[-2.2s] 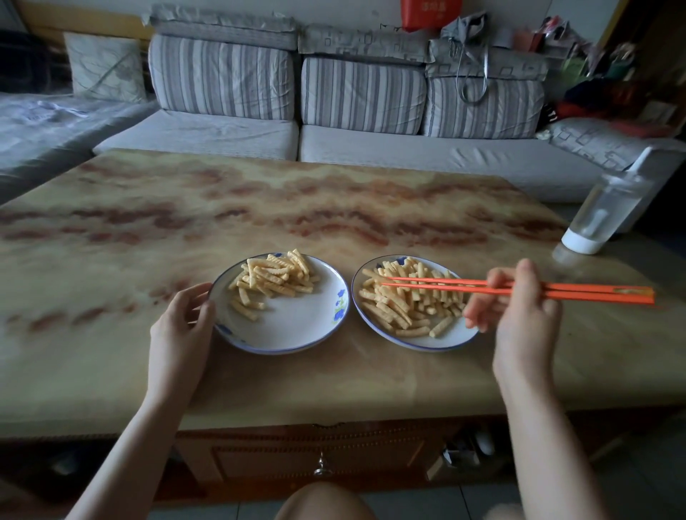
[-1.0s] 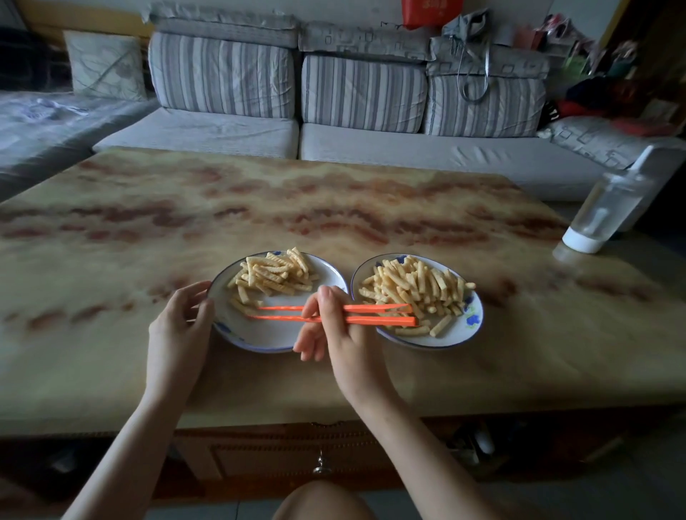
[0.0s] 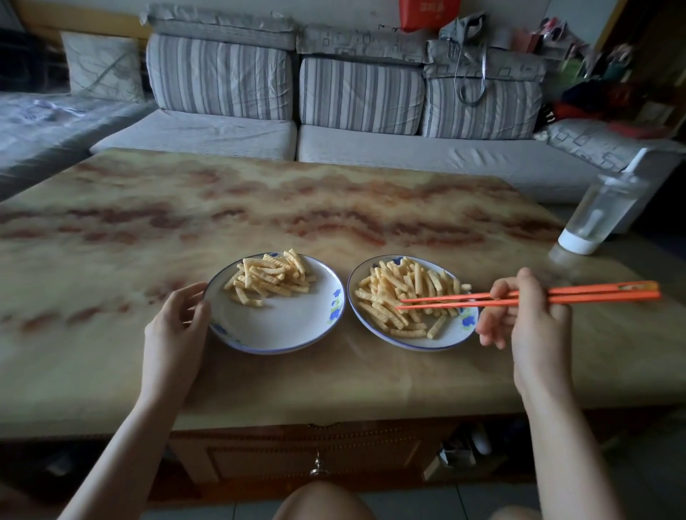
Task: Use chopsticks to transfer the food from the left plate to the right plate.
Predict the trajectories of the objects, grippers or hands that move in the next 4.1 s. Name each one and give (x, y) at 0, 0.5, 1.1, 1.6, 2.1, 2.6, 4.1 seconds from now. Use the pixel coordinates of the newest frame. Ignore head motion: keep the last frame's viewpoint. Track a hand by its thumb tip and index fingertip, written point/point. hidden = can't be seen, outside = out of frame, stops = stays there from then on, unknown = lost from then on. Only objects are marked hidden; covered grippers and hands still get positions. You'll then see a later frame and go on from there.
pair of orange chopsticks: (527, 298) (401, 293) (332, 299) (461, 280) (518, 287) (385, 291) (529, 287)
pale yellow snack stick: (241, 294) (241, 294) (246, 295) (329, 264) (385, 286) hidden hidden
right hand: (526, 271)/(497, 298) (398, 264)/(372, 295) (327, 273)/(310, 304) (465, 252)/(432, 280) (515, 259)/(483, 288) (382, 265)/(357, 295) (529, 257)/(492, 280)

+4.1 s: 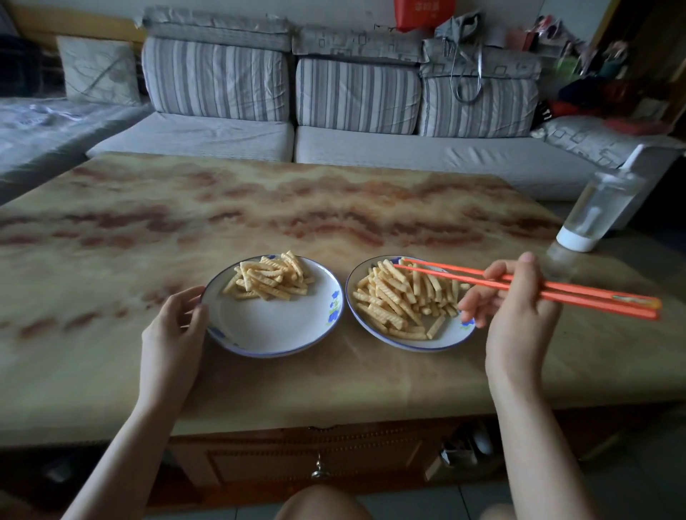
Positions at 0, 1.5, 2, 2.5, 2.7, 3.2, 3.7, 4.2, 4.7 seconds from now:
pair of orange chopsticks: (527, 286) (550, 295) (529, 290) (368, 297) (364, 300) (481, 291) (541, 293) (430, 294) (389, 297)
pale yellow snack stick: hidden hidden hidden hidden (296, 285) (351, 275) (420, 277) hidden hidden
right hand: (526, 256)/(490, 279) (548, 268)/(509, 291) (527, 261)/(492, 283) (360, 271)/(343, 297) (356, 271)/(338, 298) (483, 260)/(448, 292) (538, 265)/(499, 292) (423, 263)/(397, 294) (381, 269)/(362, 302)

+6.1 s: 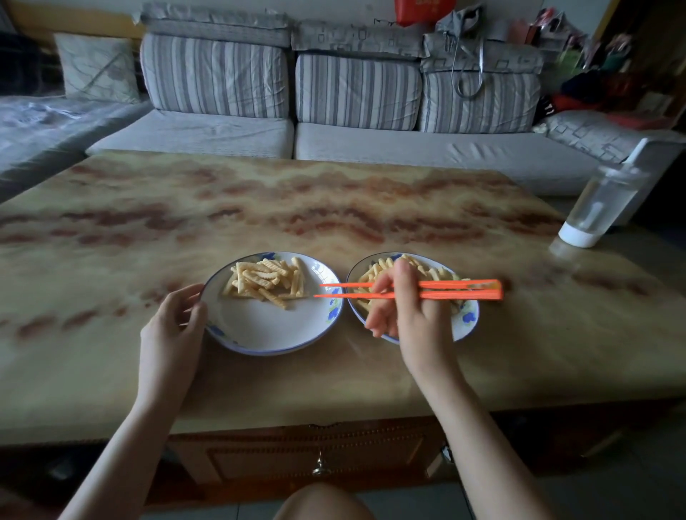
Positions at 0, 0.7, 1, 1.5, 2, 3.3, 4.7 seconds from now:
pair of orange chopsticks: (408, 289) (419, 286) (368, 298) (390, 290) (534, 286) (401, 289) (383, 290)
pale yellow snack stick: (273, 298) (273, 298) (273, 299) (284, 289) (407, 270) hidden hidden
right hand: (400, 261)/(377, 294) (420, 258)/(398, 294) (363, 272)/(342, 302) (390, 263)/(366, 297) (532, 258)/(493, 283) (401, 259)/(372, 290) (376, 263)/(357, 294)

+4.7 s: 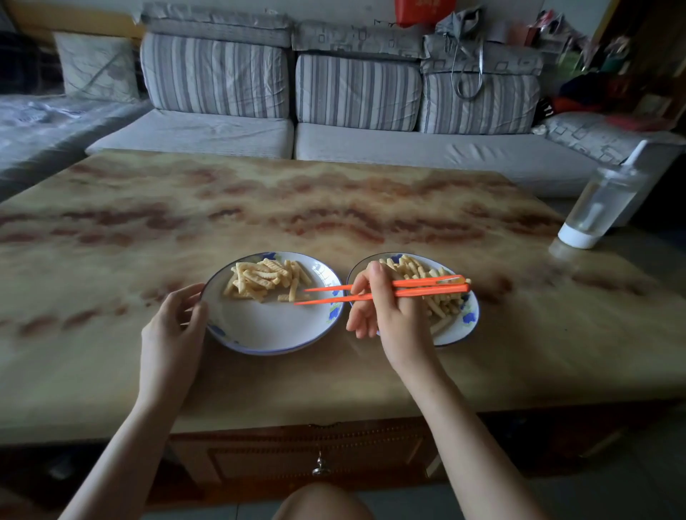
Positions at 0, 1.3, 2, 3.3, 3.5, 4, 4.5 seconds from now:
pair of orange chopsticks: (384, 291) (546, 292) (395, 295) (500, 287) (412, 286) (368, 294) (422, 288)
pale yellow snack stick: (294, 289) (417, 285) hidden hidden hidden hidden hidden
pale yellow snack stick: hidden hidden hidden (304, 277) (304, 277) (305, 280) (304, 294)
right hand: (377, 263)/(358, 294) (539, 259)/(500, 289) (389, 265)/(369, 302) (490, 253)/(455, 283) (402, 255)/(378, 288) (360, 267)/(343, 294) (419, 260)/(391, 291)

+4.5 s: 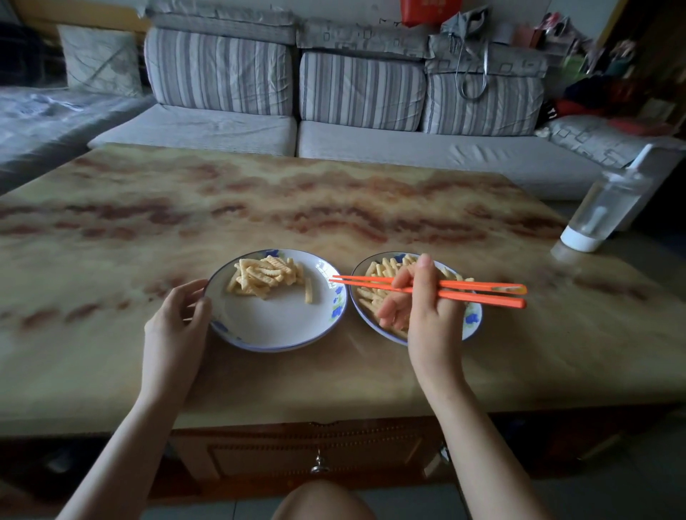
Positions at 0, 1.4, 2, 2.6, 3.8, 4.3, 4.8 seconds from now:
pair of orange chopsticks: (428, 287) (547, 291) (389, 277) (392, 276) (400, 276) (374, 282) (394, 279)
right hand: (425, 259)/(396, 290) (543, 256)/(499, 284) (389, 250)/(359, 279) (393, 246)/(369, 284) (399, 249)/(372, 275) (372, 258)/(347, 283) (396, 252)/(370, 282)

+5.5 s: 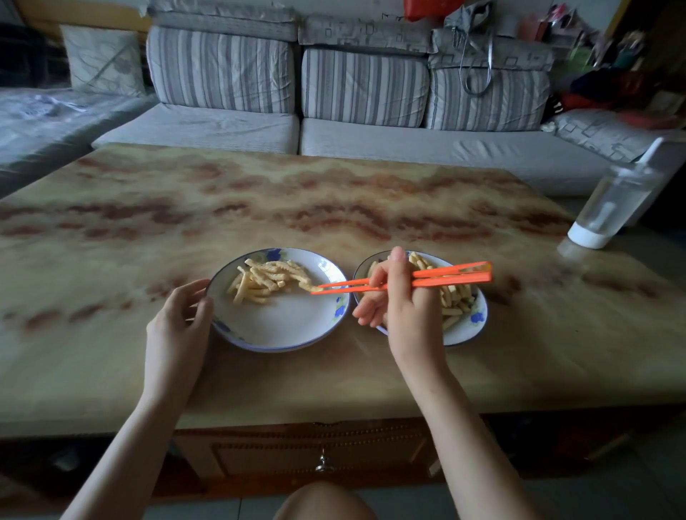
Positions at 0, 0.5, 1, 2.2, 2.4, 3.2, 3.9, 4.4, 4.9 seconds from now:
pair of orange chopsticks: (401, 280) (532, 281) (541, 281) (562, 285) (570, 288) (371, 292) (448, 282) (544, 284) (422, 281)
pale yellow snack stick: (307, 286) (402, 266) hidden hidden hidden hidden hidden hidden hidden
pale yellow snack stick: hidden (307, 289) (307, 289) (420, 260) (429, 284) hidden hidden hidden hidden
pale yellow snack stick: hidden hidden hidden hidden hidden (283, 278) (334, 255) (428, 283) hidden
right hand: (398, 251)/(373, 289) (531, 249)/(490, 277) (535, 248)/(496, 276) (566, 252)/(522, 279) (563, 258)/(517, 286) (363, 265)/(342, 293) (444, 247)/(408, 279) (542, 252)/(500, 282) (415, 250)/(388, 281)

